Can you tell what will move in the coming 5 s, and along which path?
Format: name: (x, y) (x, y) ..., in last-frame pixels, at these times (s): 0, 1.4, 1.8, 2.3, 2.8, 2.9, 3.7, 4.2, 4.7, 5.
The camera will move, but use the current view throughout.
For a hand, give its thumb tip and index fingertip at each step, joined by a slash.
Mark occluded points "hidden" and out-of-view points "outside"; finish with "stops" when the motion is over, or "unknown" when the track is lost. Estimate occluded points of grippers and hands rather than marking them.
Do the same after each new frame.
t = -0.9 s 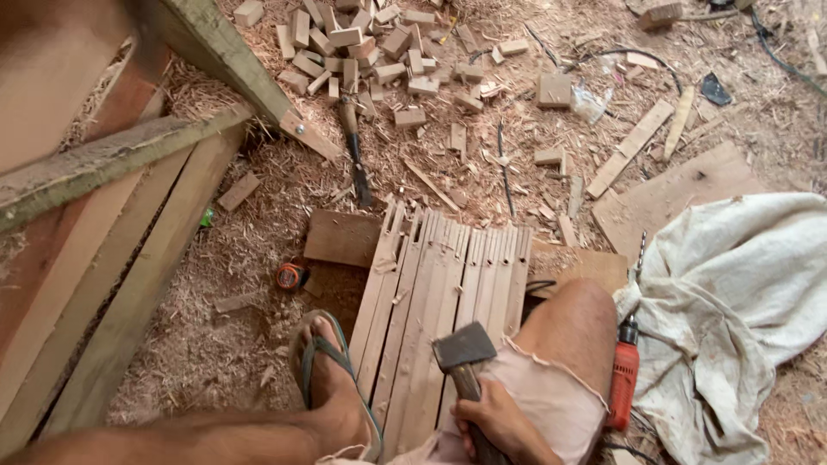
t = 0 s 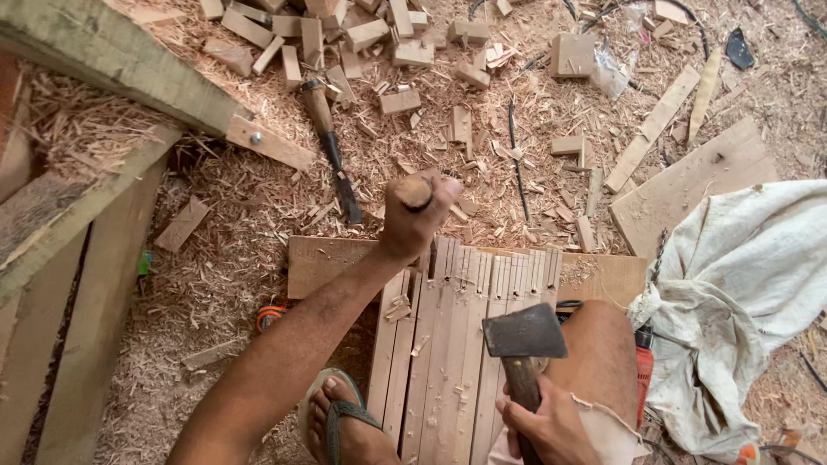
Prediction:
hatchet with dark wooden handle: (522, 376) (550, 201) (488, 150) (509, 136) (543, 224) (544, 298) (492, 370) (585, 188) (530, 143) (483, 148)
chisel with round wooden handle: (415, 201) (458, 168) (454, 162) (453, 166) (445, 161) (416, 144) (431, 207) (447, 162) (443, 169) (452, 163)
left hand: (450, 189)/(441, 211) (485, 150)/(481, 163) (479, 150)/(474, 162) (473, 168)/(469, 178) (466, 162)/(463, 178) (446, 150)/(444, 165) (465, 195)/(457, 213) (469, 148)/(467, 163) (467, 147)/(466, 159) (468, 156)/(469, 159)
right hand: (495, 396)/(505, 395) (528, 228)/(540, 210) (487, 178)/(500, 160) (495, 177)/(511, 163) (515, 245)/(522, 254) (523, 322)/(534, 336) (481, 390)/(488, 384) (545, 226)/(560, 205) (514, 183)/(524, 163) (477, 185)/(483, 170)

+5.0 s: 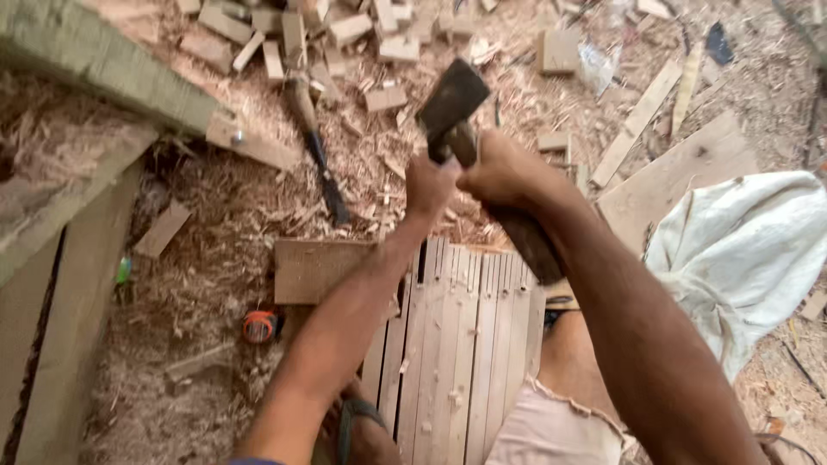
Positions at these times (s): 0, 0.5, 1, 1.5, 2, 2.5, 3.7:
hatchet with dark wooden handle: (467, 147) (497, 118) (473, 139) (501, 379) (486, 409) (481, 408) (482, 396)
chisel with round wooden handle: (437, 164) (434, 176) (429, 181) (419, 194) (422, 182) (414, 189) (366, 244)
left hand: (453, 157)/(454, 160) (451, 179)/(450, 191) (448, 171)/(449, 180) (439, 170)/(442, 176) (431, 171)/(433, 172) (428, 172)/(430, 176) (397, 215)/(397, 236)
right hand: (461, 185)/(467, 170) (474, 175)/(476, 159) (462, 182)/(478, 168) (486, 400)/(490, 394) (473, 440)/(477, 436) (470, 444)/(474, 438) (467, 432)/(473, 428)

